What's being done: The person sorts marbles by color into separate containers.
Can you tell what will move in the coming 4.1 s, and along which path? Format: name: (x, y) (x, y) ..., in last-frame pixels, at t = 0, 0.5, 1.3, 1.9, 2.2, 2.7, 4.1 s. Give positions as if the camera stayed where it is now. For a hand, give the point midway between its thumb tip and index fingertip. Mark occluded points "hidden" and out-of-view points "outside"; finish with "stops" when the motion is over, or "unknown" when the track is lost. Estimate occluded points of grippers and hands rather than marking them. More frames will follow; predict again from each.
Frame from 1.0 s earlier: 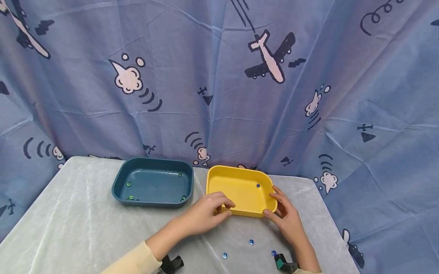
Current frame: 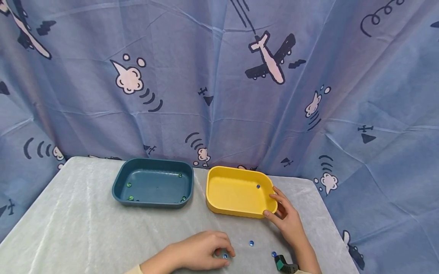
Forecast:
blue glass marble: (225, 256) (224, 257) (225, 255) (228, 250) (230, 243) (232, 220) (226, 188)
left hand: (239, 259) (236, 259) (235, 258) (238, 253) (241, 246) (241, 222) (235, 190)

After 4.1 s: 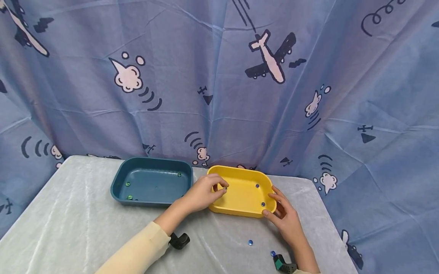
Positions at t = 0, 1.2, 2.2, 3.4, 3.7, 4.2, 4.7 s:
blue glass marble: (225, 188) hidden (215, 204) stops
left hand: (235, 189) (236, 189) (258, 225) (255, 239) (255, 240) stops

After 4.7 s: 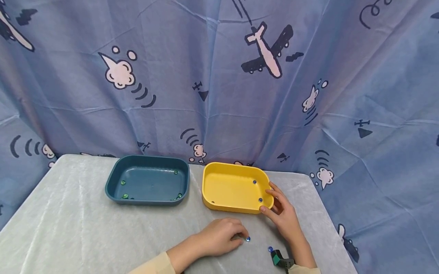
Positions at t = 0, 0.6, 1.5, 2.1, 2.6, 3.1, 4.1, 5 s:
blue glass marble: (248, 239) (249, 239) (249, 240) (250, 236) (248, 220) (237, 200) (255, 207) (255, 207)
left hand: (254, 240) (257, 241) (258, 241) (259, 236) (256, 220) (246, 200) (233, 186) (249, 202)

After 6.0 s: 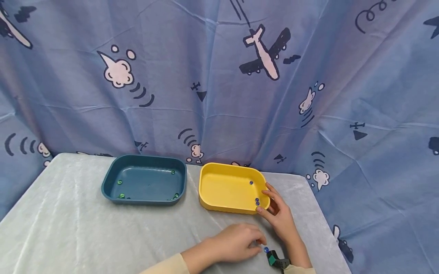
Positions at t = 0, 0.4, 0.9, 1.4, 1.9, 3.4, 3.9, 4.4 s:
blue glass marble: (266, 249) (266, 249) (267, 250) (265, 249) (262, 245) (242, 188) (236, 203) (236, 203)
left hand: (271, 247) (277, 250) (276, 252) (276, 253) (272, 249) (252, 189) (250, 187) (247, 187)

